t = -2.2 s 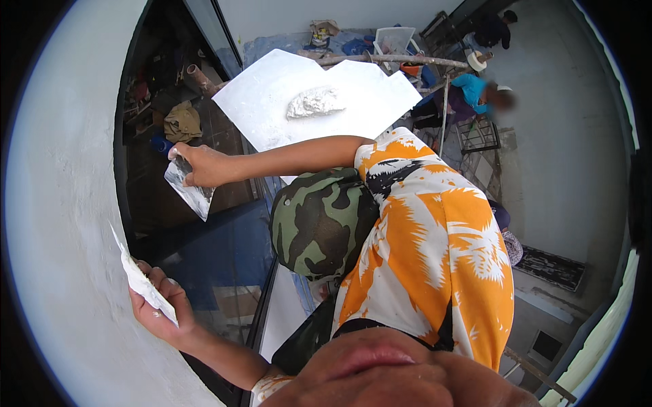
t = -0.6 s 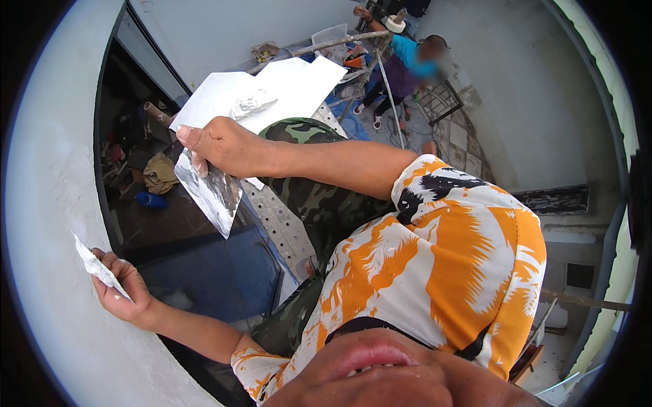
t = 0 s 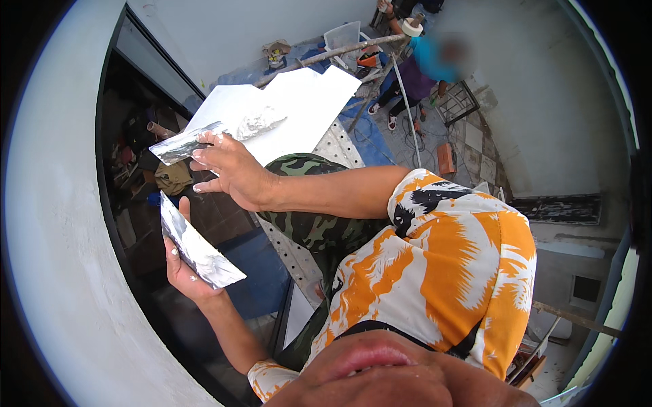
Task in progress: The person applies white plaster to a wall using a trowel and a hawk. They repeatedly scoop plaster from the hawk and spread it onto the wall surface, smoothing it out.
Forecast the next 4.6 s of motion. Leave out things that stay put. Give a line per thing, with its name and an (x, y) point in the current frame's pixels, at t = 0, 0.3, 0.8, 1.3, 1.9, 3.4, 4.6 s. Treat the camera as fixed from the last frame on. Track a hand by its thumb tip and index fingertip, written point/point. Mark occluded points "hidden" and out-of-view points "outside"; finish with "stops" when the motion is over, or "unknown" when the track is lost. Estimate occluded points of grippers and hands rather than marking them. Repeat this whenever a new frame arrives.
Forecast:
wide metal plastering blade (hawk): (198, 249) (200, 236) (197, 204) (178, 202) (181, 171) (215, 208) (177, 251)
small metal plastering blade (trowel): (185, 143) (201, 119) (236, 75) (283, 43) (249, 129) (228, 187) (300, 121)
left hand: (166, 244)/(168, 210) (166, 216)/(178, 191) (173, 183)/(184, 162) (159, 207)/(165, 184) (178, 196)/(166, 183) (200, 221)/(202, 208) (161, 262)/(154, 245)
right hand: (196, 150)/(192, 144) (214, 133)/(204, 128) (251, 79)/(234, 86) (288, 48)/(301, 50) (249, 118)/(242, 119) (240, 180)/(219, 196) (303, 125)/(292, 127)

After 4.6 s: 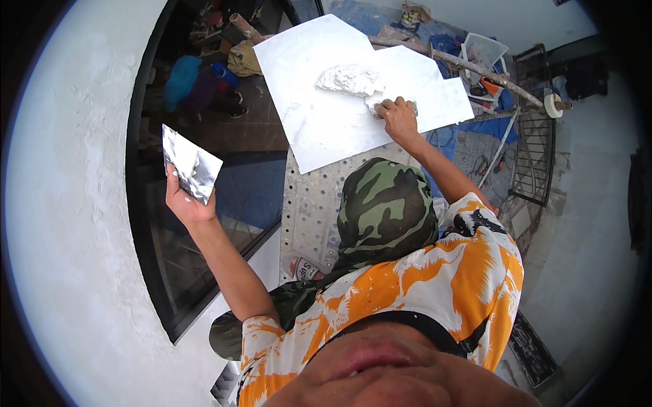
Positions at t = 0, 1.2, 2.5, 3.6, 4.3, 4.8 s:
wide metal plastering blade (hawk): (191, 166) (301, 118) (167, 200) (293, 130) (286, 123) (220, 135)
small metal plastering blade (trowel): (390, 108) (327, 133) (351, 127) (362, 95) (315, 135) (311, 126)
left hand: (170, 170)/(172, 149) (287, 114)/(299, 105) (149, 199)/(153, 184) (280, 137)/(280, 126) (265, 121)/(278, 109) (198, 133)/(209, 119)
right hand: (391, 114)/(379, 108) (334, 138)/(309, 126) (359, 126)/(349, 122) (368, 80)/(352, 76) (326, 141)/(306, 126) (314, 130)/(299, 120)

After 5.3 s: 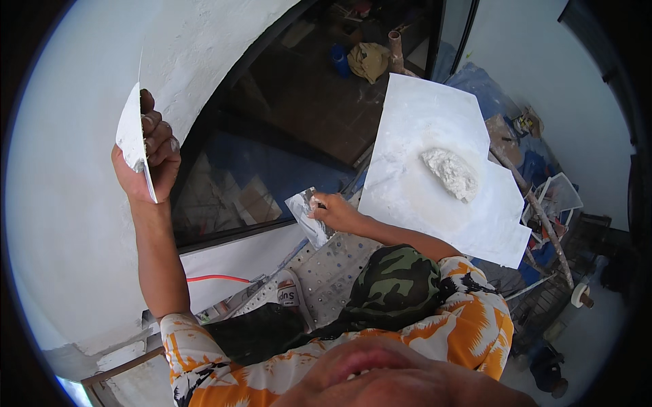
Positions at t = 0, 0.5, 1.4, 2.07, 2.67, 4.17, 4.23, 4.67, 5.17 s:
wide metal plastering blade (hawk): (135, 137) (138, 169) hidden (112, 210) (84, 256) (85, 276) (89, 279) (96, 319) (87, 320)
small metal plastering blade (trowel): (310, 216) (357, 183) (183, 188) (195, 177) (196, 159) (56, 230) (57, 254) (69, 283) (62, 276)
left hand: (129, 117)/(147, 92) (119, 166)/(125, 146) (110, 230)/(112, 231) (113, 216)/(111, 193) (79, 265)/(73, 249) (77, 275)/(72, 264) (79, 284)/(74, 271) (91, 322)/(84, 306) (84, 322)/(75, 299)
right hand: (310, 215)/(315, 209) (359, 179)/(367, 182) (179, 166)/(183, 178) (193, 171)/(207, 178) (195, 168)/(198, 139) (55, 235)/(62, 222) (52, 233)/(52, 214) (124, 145)/(104, 126) (136, 99)/(144, 55)

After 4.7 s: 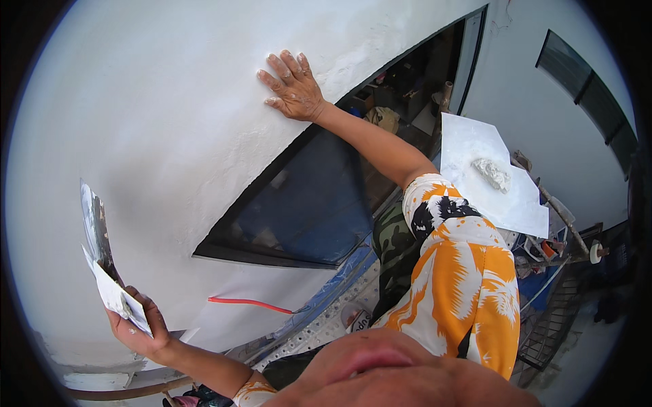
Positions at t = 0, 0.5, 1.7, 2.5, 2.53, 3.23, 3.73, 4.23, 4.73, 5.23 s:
wide metal plastering blade (hawk): (120, 297) (111, 286) (248, 157) (234, 162) (238, 162) (118, 225) (125, 239) (119, 262) (113, 266) (114, 258)
small metal plastering blade (trowel): (97, 226) (98, 202) (346, 82) (273, 146) (265, 155) outside outside outside outside outside
left hand: (111, 296)/(105, 273) (105, 285)/(100, 247) (215, 144)/(229, 132) (215, 149)/(222, 142) (218, 149)/(226, 142) (97, 236)/(98, 215) (106, 250)/(108, 232) (101, 269)/(102, 254) (98, 273)/(98, 259) (98, 264)/(99, 251)
right hand: (265, 99)/(259, 70) (302, 65)/(325, 38) (349, 91)/(335, 79) (304, 143)/(259, 154) (301, 142)/(256, 153) outside outside outside outside outside

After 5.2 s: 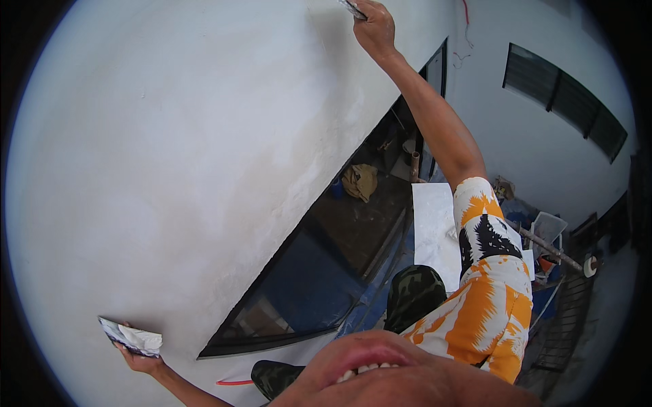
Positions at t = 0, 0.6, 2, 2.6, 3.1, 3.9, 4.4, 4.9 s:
wide metal plastering blade (hawk): (131, 337) (130, 333) (140, 326) (143, 326) (136, 331) (127, 332) stops
small metal plastering blade (trowel): (352, 9) (349, 100) outside outside (342, 43) (348, 47) (353, 79) (357, 109)
right hand: (361, 13)/(347, 1) (368, 111)/(352, 94) outside outside (358, 54)/(342, 36) (363, 50)/(345, 39) outside (368, 114)/(354, 103)

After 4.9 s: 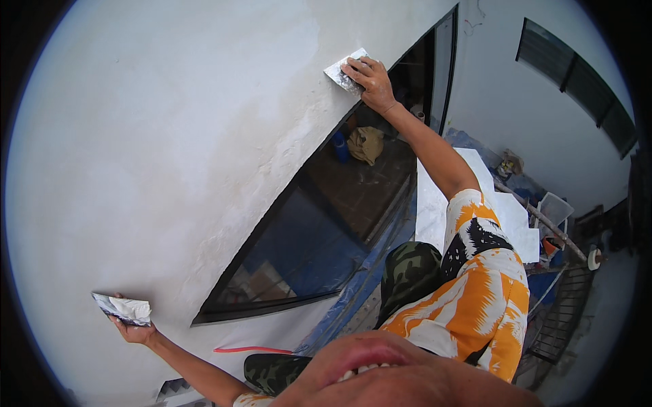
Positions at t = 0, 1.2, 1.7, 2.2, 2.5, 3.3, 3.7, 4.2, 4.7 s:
wide metal plastering blade (hawk): (122, 309) (113, 306) (113, 306) (113, 306) (112, 305) (112, 304) (112, 305) (113, 303) (281, 247)
small metal plastering blade (trowel): (347, 71) (353, 49) (350, 28) (353, 35) (353, 73) (372, 68) (344, 37) (362, 115) (298, 239)
left hand: (110, 316)/(107, 300) (104, 316)/(99, 302) (103, 316)/(98, 302) (103, 317)/(97, 302) (103, 315)/(98, 301) (103, 313)/(98, 300) (102, 314)/(97, 300) (107, 311)/(103, 295) (258, 245)/(268, 229)
right hand: (360, 76)/(343, 64) (364, 59)/(351, 40) (350, 50)/(358, 34) (369, 48)/(356, 28) (367, 85)/(354, 64) (368, 82)/(371, 65) (353, 41)/(339, 23) (363, 128)/(359, 115) (320, 238)/(281, 248)

